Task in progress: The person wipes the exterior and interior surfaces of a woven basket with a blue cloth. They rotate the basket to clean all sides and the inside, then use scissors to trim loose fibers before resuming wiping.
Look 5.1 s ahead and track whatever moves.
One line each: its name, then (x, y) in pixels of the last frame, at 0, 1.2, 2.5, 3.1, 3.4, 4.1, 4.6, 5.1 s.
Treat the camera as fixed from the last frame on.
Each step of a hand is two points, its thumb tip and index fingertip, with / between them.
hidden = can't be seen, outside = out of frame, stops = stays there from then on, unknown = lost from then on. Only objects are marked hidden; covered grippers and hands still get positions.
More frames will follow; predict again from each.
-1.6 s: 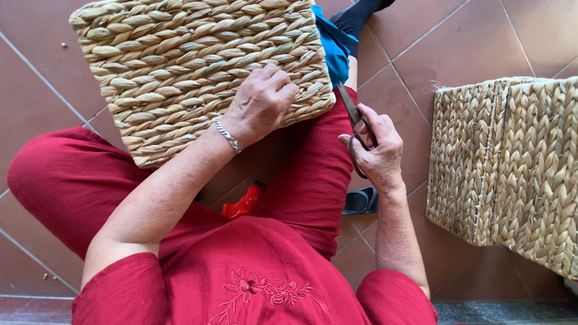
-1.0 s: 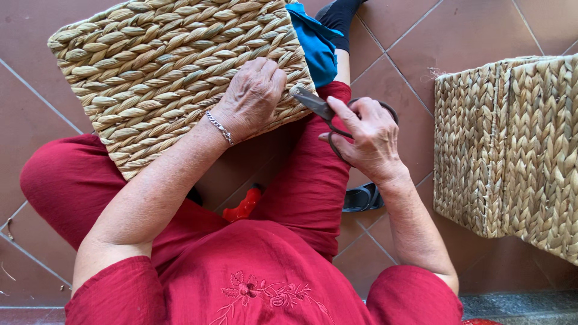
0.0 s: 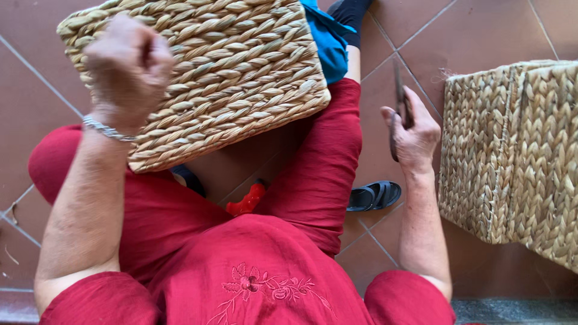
woven rectangular basket: (203, 72) (191, 68) (192, 57) (197, 50) (186, 50) (187, 54) (193, 57) (195, 61)
blue cloth: (327, 41) (312, 27) (165, 66) (119, 125) (295, 4) outside (130, 138) (344, 58)
left hand: (145, 47)/(151, 53) (117, 128)/(115, 115) (108, 135)/(120, 114) (107, 131)/(133, 110) (107, 129)/(118, 104) (112, 125)/(122, 102) (98, 137)/(120, 111) (174, 167)/(119, 126)
right hand: (389, 110)/(407, 88) (308, 55)/(316, 8) (201, 98)/(173, 69) (157, 150)/(128, 126) (293, 31)/outside outside (167, 160)/(136, 139) (347, 69)/(343, 54)

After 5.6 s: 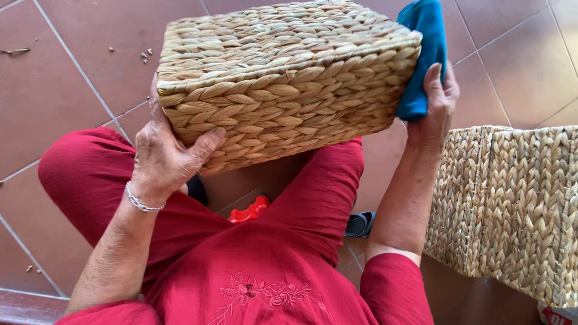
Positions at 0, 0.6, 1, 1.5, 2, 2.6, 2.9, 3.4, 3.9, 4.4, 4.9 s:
woven rectangular basket: (284, 86) (282, 42) (266, 41) (273, 35) (253, 39) (266, 44) (268, 34) (260, 43) (261, 61) (263, 73) (262, 68)
blue cloth: (423, 56) (196, 62) (375, 2) (202, 23) (270, 7) (373, 15) (169, 68) (399, 50) (344, 94) (381, 56) (299, 67)
left hand: (222, 135)/(161, 74) (153, 46)/(144, 17) (174, 35)/(147, 4) (152, 35)/(142, 4) (137, 20)/outside (151, 28)/(140, 0) (138, 24)/outside (164, 65)/(141, 24) (203, 99)/(199, 84) (184, 84)/(183, 72) (208, 78)/(177, 59)
right hand: (439, 63)/(428, 45) (223, 111)/(215, 74) (369, 23)/outside (243, 63)/(222, 23) (283, 37)/outside (370, 32)/(396, 0) (214, 108)/(193, 75) (392, 64)/(418, 45) (338, 89)/(353, 71) (378, 54)/(394, 32) (295, 96)/(306, 70)

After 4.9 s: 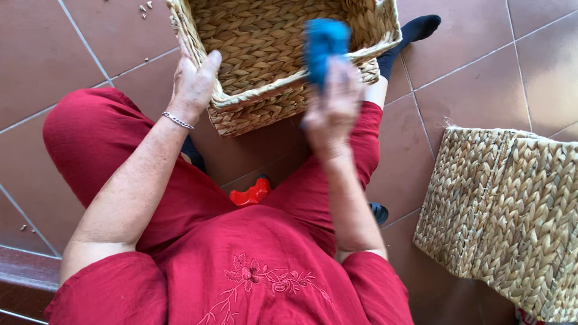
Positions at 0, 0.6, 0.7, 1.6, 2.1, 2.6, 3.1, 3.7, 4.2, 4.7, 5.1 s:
woven rectangular basket: (280, 43) (277, 37) (276, 37) (274, 39) (267, 27) (280, 39) (307, 78) (314, 76) (317, 71) (323, 60) (331, 69)
blue cloth: (325, 50) (355, 35) (307, 50) (232, 83) (391, 32) (253, 128) (359, 102) (359, 102) (274, 120) (255, 122) (263, 135)
left hand: (218, 50)/(183, 22) (201, 44)/(185, 31) (197, 44)/(192, 37) (190, 31)/(178, 14) (212, 48)/(180, 26) (225, 100)/(200, 70) (258, 143)/(247, 115) (253, 153)/(214, 110) (245, 139)/(215, 90) (249, 133)/(212, 70) (233, 43)/outside
right hand: (316, 83)/(334, 55) (348, 72)/(365, 40) (313, 87)/(320, 51) (251, 116)/(242, 86) (381, 57)/(408, 26) (264, 150)/(264, 114) (352, 128)/(362, 105) (347, 99)/(367, 85) (290, 142)/(282, 121) (264, 136)/(270, 115) (261, 133)/(262, 113)

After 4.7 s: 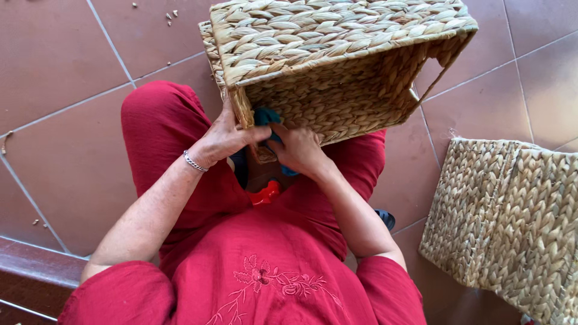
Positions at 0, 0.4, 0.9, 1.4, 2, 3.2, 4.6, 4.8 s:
woven rectangular basket: (339, 68) (346, 76) (346, 84) (328, 74) (327, 78) (309, 77) (306, 53) (317, 55)
blue cloth: (269, 125) (276, 138) (252, 142) (404, 143) (249, 110) (464, 44) (450, 82) (447, 94)
left hand: (266, 133)/(233, 74) (261, 46)/(243, 2) (252, 58)/(249, 24) (248, 61)/(222, 14) (241, 53)/(231, 24) (239, 43)/(222, 8) (204, 55)/(190, 4) (230, 42)/outside
right hand: (278, 139)/(284, 119) (275, 135)/(276, 117) (253, 137)/(256, 122) (410, 158)/(416, 126) (256, 154)/(265, 119) (435, 67)/(487, 44) (459, 90)/(467, 67) (460, 89)/(463, 71)

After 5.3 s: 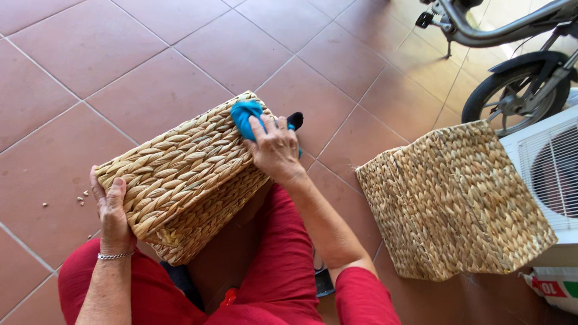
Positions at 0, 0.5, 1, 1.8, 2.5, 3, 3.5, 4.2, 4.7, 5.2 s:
woven rectangular basket: (190, 167) (194, 165) (191, 163) (206, 157) (200, 155) (212, 140) (211, 137) (202, 128) (212, 164) (223, 168)
blue cloth: (248, 119) (173, 157) (184, 141) (165, 159) (279, 110) (289, 148) (278, 154) (294, 91) (289, 131) (187, 180)
left hand: (117, 180)/(97, 164) (121, 179)/(98, 162) (104, 177)/(93, 160) (106, 181)/(105, 161) (114, 178)/(101, 158) (127, 164)/(102, 149) (118, 174)/(118, 163) (113, 198)/(108, 180) (103, 204)/(110, 191) (152, 188)/(150, 165)
right hand: (246, 142)/(252, 116) (199, 175)/(183, 153) (198, 162)/(196, 156) (182, 184)/(177, 161) (280, 114)/(285, 100) (277, 127)/(274, 126) (261, 128)/(256, 131) (291, 105)/(294, 83) (285, 151)/(296, 121) (216, 215)/(212, 184)

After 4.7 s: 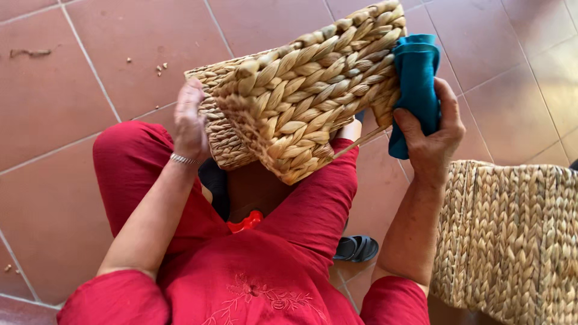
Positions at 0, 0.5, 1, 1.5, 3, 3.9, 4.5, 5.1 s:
woven rectangular basket: (312, 90) (338, 101) (307, 103) (304, 100) (291, 95) (286, 93) (285, 93) (263, 76)
blue cloth: (415, 90) (301, 98) (389, 61) (334, 64) (381, 85) (366, 57) (364, 57) (363, 75)
left hand: (195, 85)/(202, 74) (263, 90)/(270, 64) (245, 86)/(249, 67) (222, 66)/(234, 62) (293, 108)/(286, 104) (265, 103)/(257, 100) (284, 129)/(267, 58) (264, 121)/(253, 46)
right hand: (397, 111)/(431, 81) (308, 146)/(326, 114) (386, 71)/(416, 50) (355, 102)/(362, 60) (359, 95)/(404, 60) (341, 94)/(388, 53) (351, 85)/(381, 47) (366, 83)/(367, 68)

